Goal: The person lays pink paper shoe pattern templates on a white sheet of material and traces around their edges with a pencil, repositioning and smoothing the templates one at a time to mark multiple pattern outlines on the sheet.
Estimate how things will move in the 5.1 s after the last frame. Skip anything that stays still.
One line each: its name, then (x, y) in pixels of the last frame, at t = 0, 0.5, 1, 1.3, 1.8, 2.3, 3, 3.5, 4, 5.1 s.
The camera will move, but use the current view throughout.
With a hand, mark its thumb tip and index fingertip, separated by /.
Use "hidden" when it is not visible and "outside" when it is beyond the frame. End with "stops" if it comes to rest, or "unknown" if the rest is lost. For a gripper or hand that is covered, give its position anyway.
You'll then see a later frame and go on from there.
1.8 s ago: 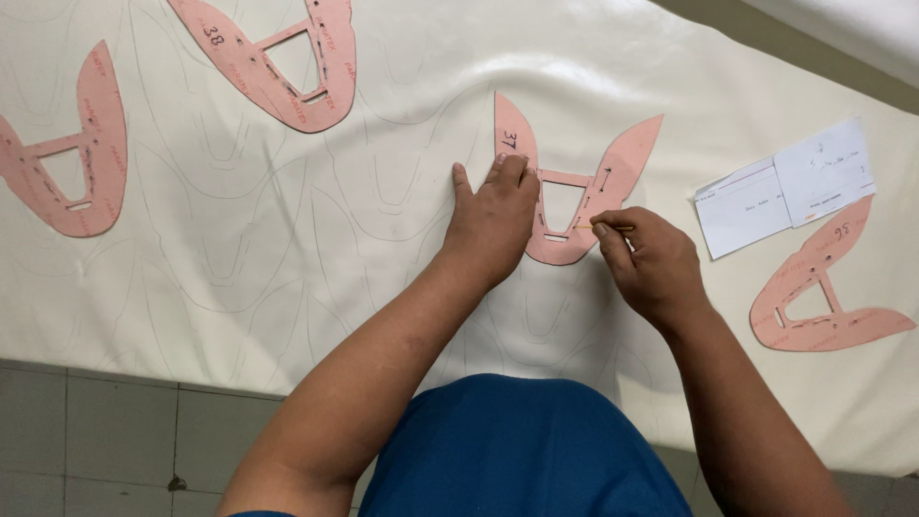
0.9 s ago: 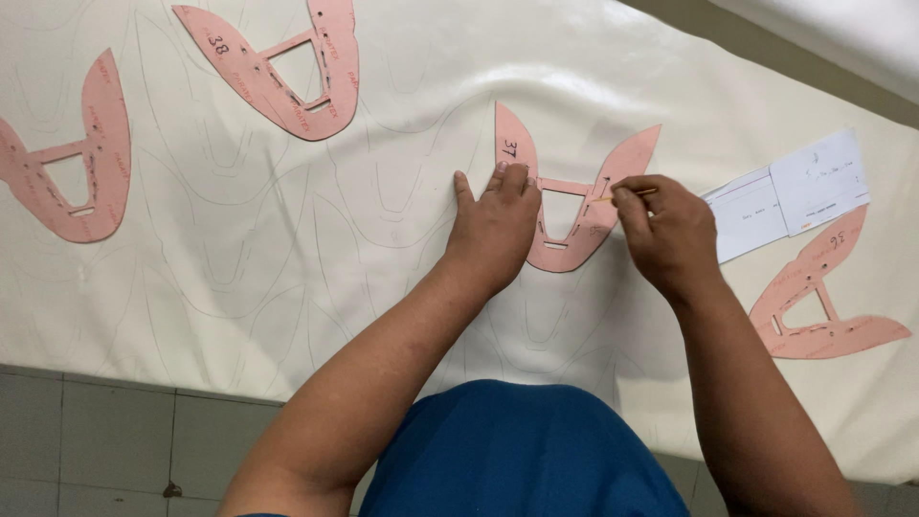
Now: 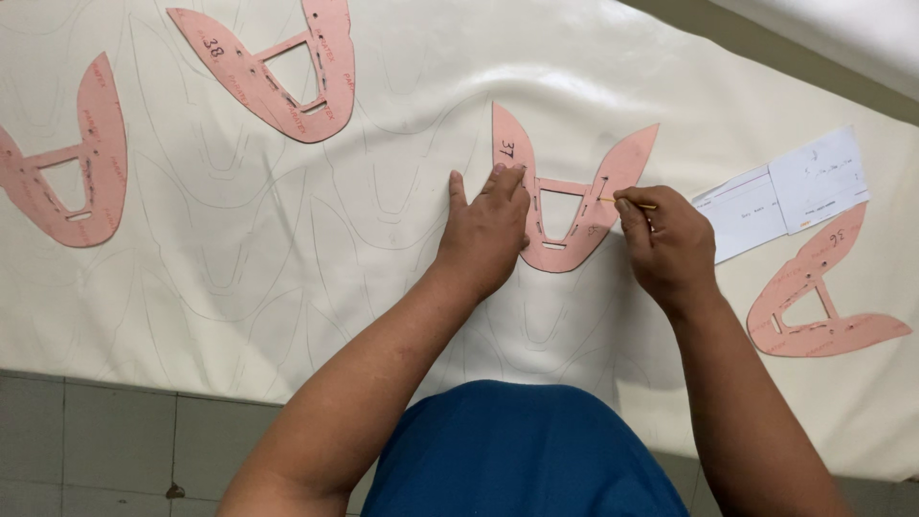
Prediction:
pink shoe template marked 37: (563, 187) (547, 191) (540, 190) (558, 188) (528, 205) (571, 118) (565, 118) (565, 118) (571, 114) (570, 109)
thin yellow pencil: (630, 203) (556, 192) (551, 176) (600, 172) (627, 152) (652, 132) (827, 1) (817, 28) hidden (663, 114)
large white sheet of material: (428, 210) (428, 210) (428, 210) (428, 210) (428, 210) (428, 210) (412, 177) (414, 166) stops
left hand: (518, 236)/(515, 194) (519, 238)/(513, 198) (519, 238)/(521, 191) (517, 242)/(514, 204) (566, 313)/(528, 219) (527, 178)/(481, 126) (520, 163)/(505, 99) (521, 164)/(507, 108) (508, 148)/(509, 103) (513, 148)/(505, 101)
right hand: (624, 201)/(626, 194) (552, 196)/(546, 189) (549, 175)/(545, 171) (607, 169)/(592, 157) (590, 242)/(546, 242) (615, 136)/(630, 130) (784, 19)/outside (758, 43)/(801, 32) (624, 143)/(659, 94) (620, 136)/(657, 85)

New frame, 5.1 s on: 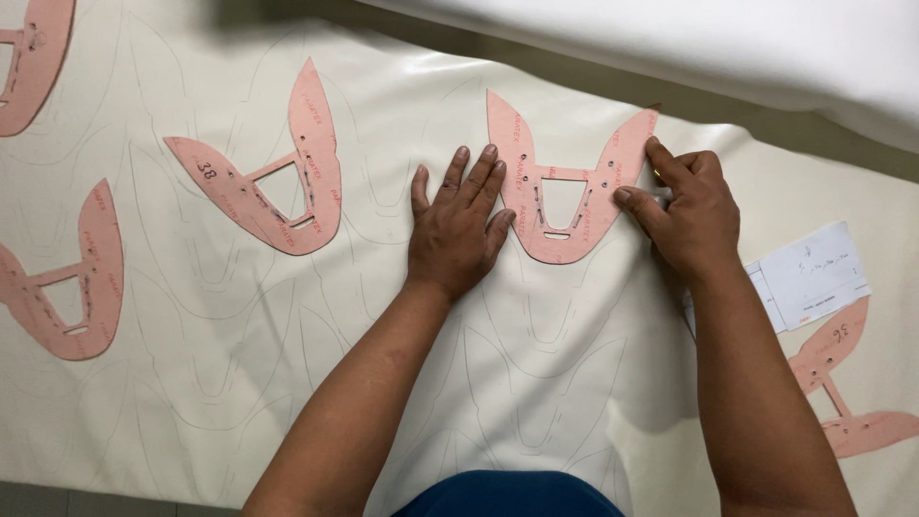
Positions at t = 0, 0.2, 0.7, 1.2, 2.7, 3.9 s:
pink shoe template marked 37: (564, 174) (564, 174) (562, 174) (561, 175) (526, 170) (561, 168)
thin yellow pencil: (658, 175) (657, 175) (655, 173) (655, 174) (514, 164) (576, 156)
left hand: (510, 214)/(500, 169) (510, 214)/(500, 169) (507, 216)/(496, 170) (502, 217)/(493, 171) (577, 236)/(566, 203) (546, 217)/(539, 199)
right hand: (615, 197)/(649, 147) (616, 198)/(650, 147) (633, 191)/(649, 147) (631, 191)/(648, 146) (511, 147)/(519, 161) (573, 162)/(570, 153)

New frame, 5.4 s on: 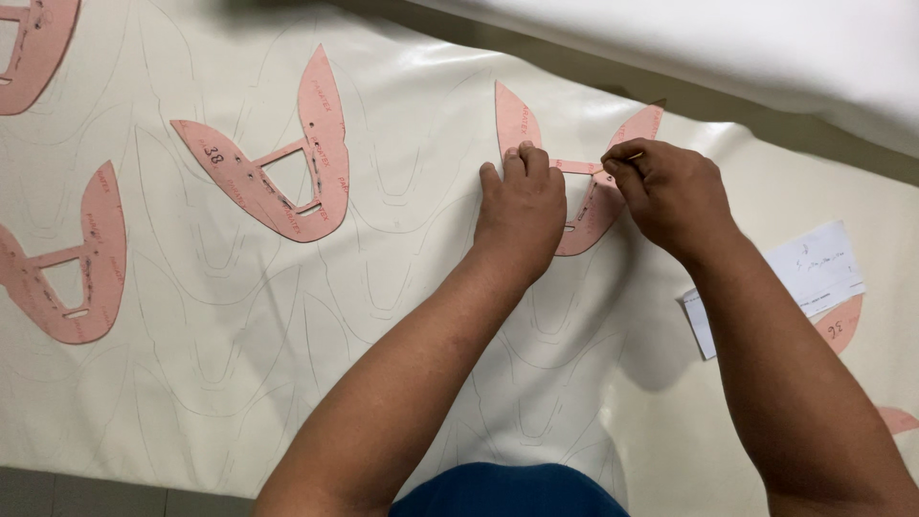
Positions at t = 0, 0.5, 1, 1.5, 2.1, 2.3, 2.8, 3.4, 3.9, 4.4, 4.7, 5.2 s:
pink shoe template marked 37: (577, 167) (572, 166) (581, 169) (580, 169) (579, 166) (579, 167) (582, 168) (529, 141) (528, 129) (582, 165) (571, 164) (571, 162)
thin yellow pencil: (623, 161) (635, 152) (686, 89) (690, 123) (578, 258) (547, 255) (558, 263) (562, 181) (530, 168) (601, 83) (590, 179) (564, 190)
left hand: (533, 217)/(536, 178) (542, 215)/(572, 167) (547, 233)/(599, 165) (548, 223)/(602, 166) (532, 214)/(540, 169) (535, 211)/(542, 164) (533, 201)/(545, 162) (619, 214)/(599, 157) (639, 210)/(619, 166) (557, 226)/(549, 165) (558, 238)/(534, 160) (555, 233)/(534, 159)
right hand: (614, 162)/(613, 160) (626, 155)/(624, 158) (676, 82)/(676, 87) (674, 125)/(675, 122) (581, 263)/(577, 250) (555, 264)/(543, 244) (553, 263)/(545, 248) (566, 194)/(555, 187) (537, 176)/(534, 182) (588, 75)/(589, 76) (593, 181)/(587, 174) (571, 192)/(570, 187)

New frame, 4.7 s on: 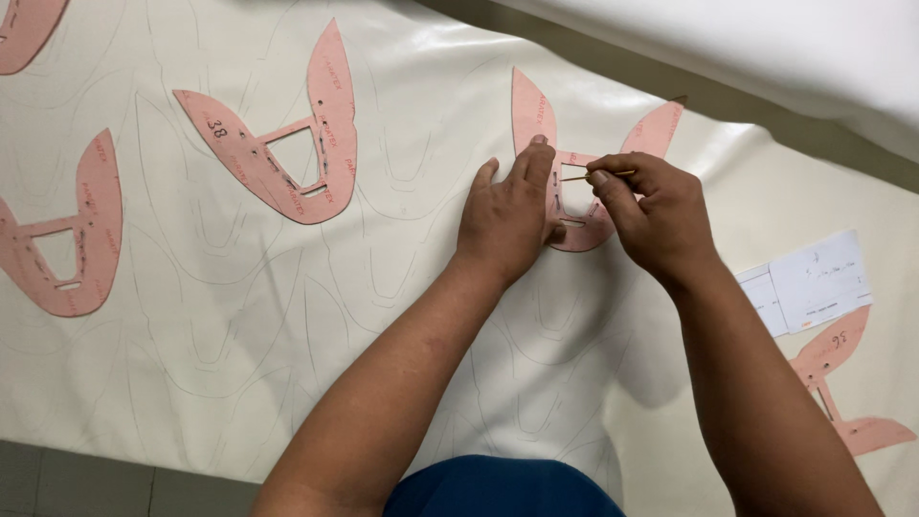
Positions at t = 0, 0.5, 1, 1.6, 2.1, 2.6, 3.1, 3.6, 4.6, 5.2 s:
pink shoe template marked 37: (579, 159) (579, 158) (583, 159) (581, 157) (582, 157) (583, 158) (583, 158) (582, 159) (579, 159) (560, 166)
thin yellow pencil: (597, 175) (571, 185) (568, 197) (589, 224) (632, 200) (626, 186) (641, 162) (669, 149) (629, 152) (580, 142)
left hand: (561, 233)/(542, 154) (558, 228)/(542, 152) (555, 216)/(545, 170) (557, 227)/(542, 166) (551, 230)/(541, 171) (554, 231)/(539, 179) (556, 228)/(539, 179) (559, 227)/(537, 182) (559, 232)/(533, 190) (557, 220)/(543, 148)
right hand: (601, 178)/(595, 170) (578, 188)/(577, 183) (578, 203)/(576, 196) (584, 229)/(584, 221) (618, 203)/(621, 197) (620, 186)/(622, 183) (638, 160)/(634, 161) (663, 143)/(656, 141) (618, 149)/(611, 142) (570, 137)/(568, 132)

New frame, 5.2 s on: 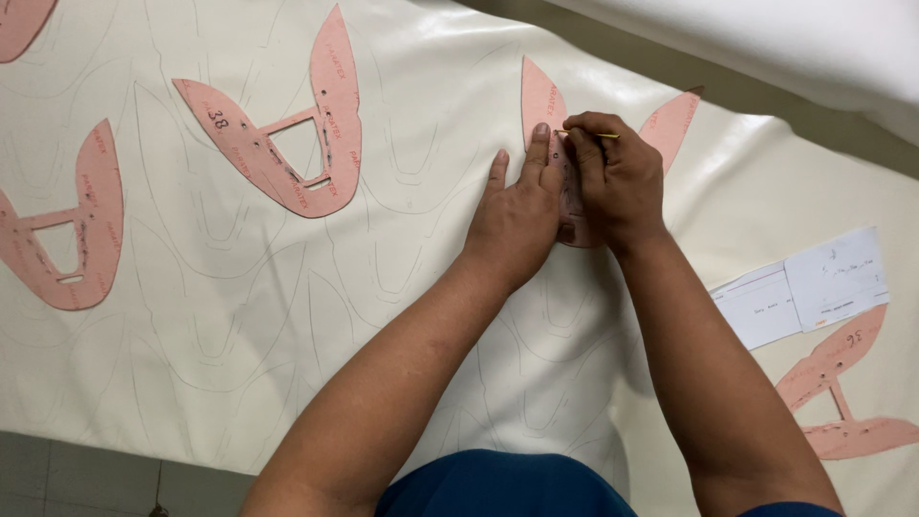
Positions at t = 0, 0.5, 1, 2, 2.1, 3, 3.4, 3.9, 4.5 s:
pink shoe template marked 37: (567, 158) (561, 151) (534, 191) (440, 275) stops
thin yellow pencil: (589, 134) (583, 153) (664, 264) (686, 347) (683, 346) (688, 314) (691, 311) (623, 356) (572, 387)
large white sheet of material: (428, 256) (428, 256) (428, 256) (428, 256) (428, 256) (489, 327) (488, 327) (483, 304) (479, 317)
left hand: (563, 213)/(550, 139) (545, 198)/(548, 156) (510, 248)/(484, 208) (430, 298)/(399, 240) (431, 295)/(399, 237) (429, 253)/(392, 185) (431, 248)/(394, 183) (429, 300)/(402, 236) (423, 316)/(396, 260)
right hand: (578, 128)/(576, 123) (570, 152)/(568, 143) (658, 258)/(633, 263) (708, 325)/(677, 330) (705, 324)/(675, 328) (713, 281)/(681, 288) (713, 282)/(680, 288) (629, 349)/(608, 349) (552, 378)/(556, 372)

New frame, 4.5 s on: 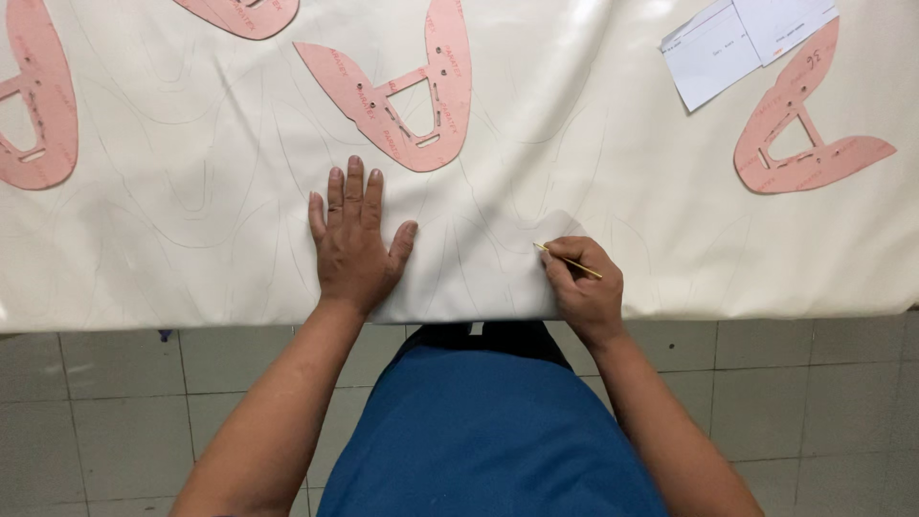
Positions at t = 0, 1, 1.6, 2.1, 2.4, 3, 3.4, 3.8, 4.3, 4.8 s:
thin yellow pencil: (569, 261) (572, 160) (571, 196) (588, 97) (576, 89) (605, 80) (689, 243) (748, 221) (821, 194) (865, 175)
large white sheet of material: (459, 172) (479, 132) (479, 132) (479, 132) (479, 132) (479, 132) (479, 132) (504, 121) (533, 130) (533, 136)
left hand: (411, 226)/(372, 175) (403, 245)/(370, 200) (406, 270)/(372, 225) (407, 282)/(375, 237) (404, 286)/(372, 242) (403, 266)/(372, 222) (390, 224)/(358, 178) (371, 198)/(334, 153) (489, 218)/(461, 176) (472, 225)/(446, 180)
right hand: (548, 258)/(551, 252) (548, 161)/(551, 154) (547, 193)/(547, 186) (561, 96)/(566, 86) (551, 84)/(555, 79) (584, 73)/(580, 72) (691, 245)/(680, 222) (822, 248)/(851, 240) (784, 197)/(785, 196) (828, 177)/(836, 156)

